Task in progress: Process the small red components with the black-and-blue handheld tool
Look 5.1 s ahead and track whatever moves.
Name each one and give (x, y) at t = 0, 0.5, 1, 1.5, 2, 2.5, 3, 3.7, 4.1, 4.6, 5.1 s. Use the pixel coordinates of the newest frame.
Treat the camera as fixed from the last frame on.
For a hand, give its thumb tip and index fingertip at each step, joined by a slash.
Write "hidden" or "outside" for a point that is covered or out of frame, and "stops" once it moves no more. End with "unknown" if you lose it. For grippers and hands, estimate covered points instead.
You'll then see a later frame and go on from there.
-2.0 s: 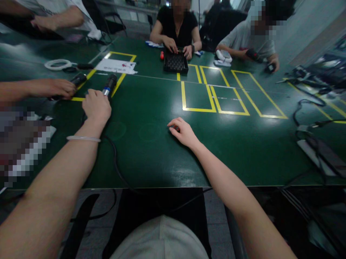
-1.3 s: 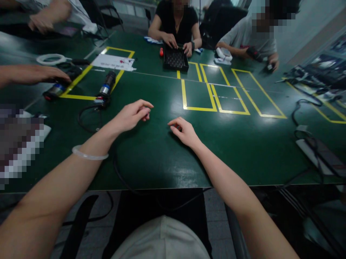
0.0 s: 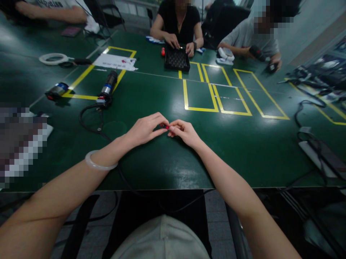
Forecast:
black-and-blue corded electric screwdriver: (108, 89) (108, 89) (108, 89) (108, 89) (108, 87) (134, 97) (169, 111) (175, 114) (175, 114) (178, 113) (144, 95)
small red component with wires: (168, 127) (167, 127) (169, 128) (169, 126) (168, 127) (169, 125) (170, 126) (170, 127) (169, 127) (170, 125) (138, 108)
left hand: (167, 130)/(167, 127) (168, 131)/(167, 125) (167, 129)/(168, 124) (151, 115)/(152, 105) (113, 106)/(104, 97) unknown
right hand: (168, 128)/(169, 128) (169, 130)/(170, 126) (169, 128)/(169, 127) (170, 128)/(171, 127) (169, 130)/(170, 127) (170, 128)/(172, 125) (171, 129)/(173, 126) (172, 131)/(172, 130) (172, 129)/(171, 131) (176, 125)/(173, 125) (176, 125)/(174, 126)

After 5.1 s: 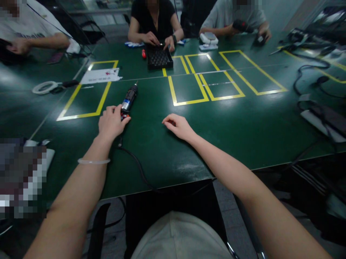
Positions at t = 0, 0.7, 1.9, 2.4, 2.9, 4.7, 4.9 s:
black-and-blue corded electric screwdriver: (128, 101) (91, 102) (90, 103) (90, 103) (90, 103) (103, 105) (121, 105)
small red component with wires: (127, 116) (93, 115) (145, 125) (154, 133) (156, 128) (158, 127) (159, 124)
left hand: (131, 117)/(122, 107) (99, 114)/(88, 110) (145, 123)/(148, 112) (151, 125)/(158, 119) (154, 130)/(158, 126) (113, 122)/(103, 114) (129, 124)/(118, 112)
right hand: (165, 123)/(163, 125) (164, 125)/(163, 127) (161, 131)/(158, 127) (158, 136)/(156, 133) (156, 128)/(158, 130) (159, 129)/(160, 125) (161, 127)/(162, 123)

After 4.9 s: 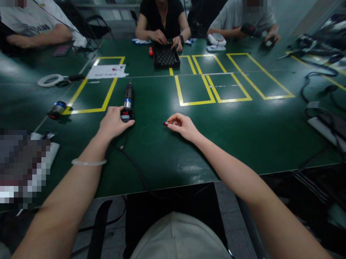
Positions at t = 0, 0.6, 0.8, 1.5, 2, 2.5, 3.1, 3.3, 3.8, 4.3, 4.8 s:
black-and-blue corded electric screwdriver: (128, 101) (163, 112) (165, 113) (165, 113) (166, 112) (166, 111) (162, 110) (149, 104) (109, 93) (105, 91) (104, 91)
small red component with wires: (166, 124) (169, 125) (169, 126) (167, 126) (167, 126) (166, 126) (158, 124) (147, 118) (110, 103) stops
left hand: (135, 121)/(124, 109) (166, 134)/(160, 116) (168, 135)/(162, 118) (167, 135)/(161, 117) (168, 133)/(161, 117) (167, 128)/(160, 116) (161, 126)/(155, 114) (150, 119)/(143, 109) (117, 102)/(105, 98) (117, 105)/(103, 96) (117, 105)/(108, 99)

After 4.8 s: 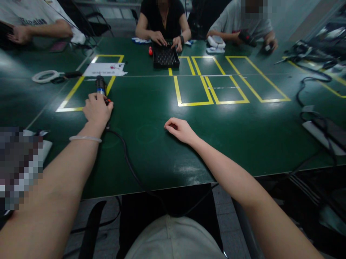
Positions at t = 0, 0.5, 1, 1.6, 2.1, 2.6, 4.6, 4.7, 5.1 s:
black-and-blue corded electric screwdriver: (101, 89) (100, 89) (99, 89) (97, 89) (96, 93) (96, 93) hidden (107, 97) (141, 109)
small red component with wires: (108, 101) (108, 101) (105, 99) (97, 97) (157, 121) (162, 126) stops
left hand: (114, 104)/(104, 98) (114, 104)/(103, 98) (110, 103)/(101, 98) (100, 100)/(94, 98) (157, 118)/(161, 113) (159, 123)/(164, 118) unknown

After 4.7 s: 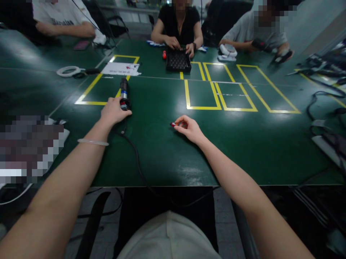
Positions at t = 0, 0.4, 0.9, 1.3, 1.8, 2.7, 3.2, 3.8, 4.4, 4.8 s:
black-and-blue corded electric screwdriver: (124, 94) (155, 108) (168, 114) (168, 114) (168, 113) (115, 90) (103, 87) (103, 87) (106, 86) (100, 88)
small red component with wires: (174, 124) (172, 126) (171, 128) (169, 129) (167, 127) (114, 100) (110, 100) (105, 99) (106, 97) (118, 93)
left hand: (131, 112)/(122, 100) (159, 128)/(155, 112) (167, 137)/(167, 119) (171, 137)/(167, 119) (170, 128)/(165, 116) (121, 100)/(110, 96) (109, 99)/(100, 93) (111, 102)/(102, 94) (132, 101)/(128, 97) (122, 95)/(122, 89)
right hand: (174, 128)/(177, 125) (174, 129)/(175, 125) (173, 131)/(173, 129) (173, 131)/(172, 130) (175, 132)/(167, 127) (175, 129)/(172, 129) stops

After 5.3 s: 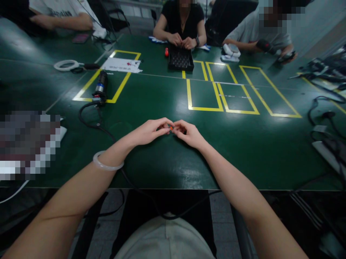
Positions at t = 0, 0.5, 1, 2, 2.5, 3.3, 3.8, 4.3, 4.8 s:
black-and-blue corded electric screwdriver: (101, 88) (101, 88) (101, 88) (101, 88) (101, 88) (102, 86) (126, 94) (166, 112) (170, 117)
left hand: (171, 131)/(174, 127) (172, 134)/(177, 118) (172, 133)/(172, 126) (172, 130)/(172, 127) (144, 107)/(144, 104) (109, 102)/(96, 93) (135, 112)/(125, 102) (166, 134)/(164, 119) (169, 138)/(169, 122)

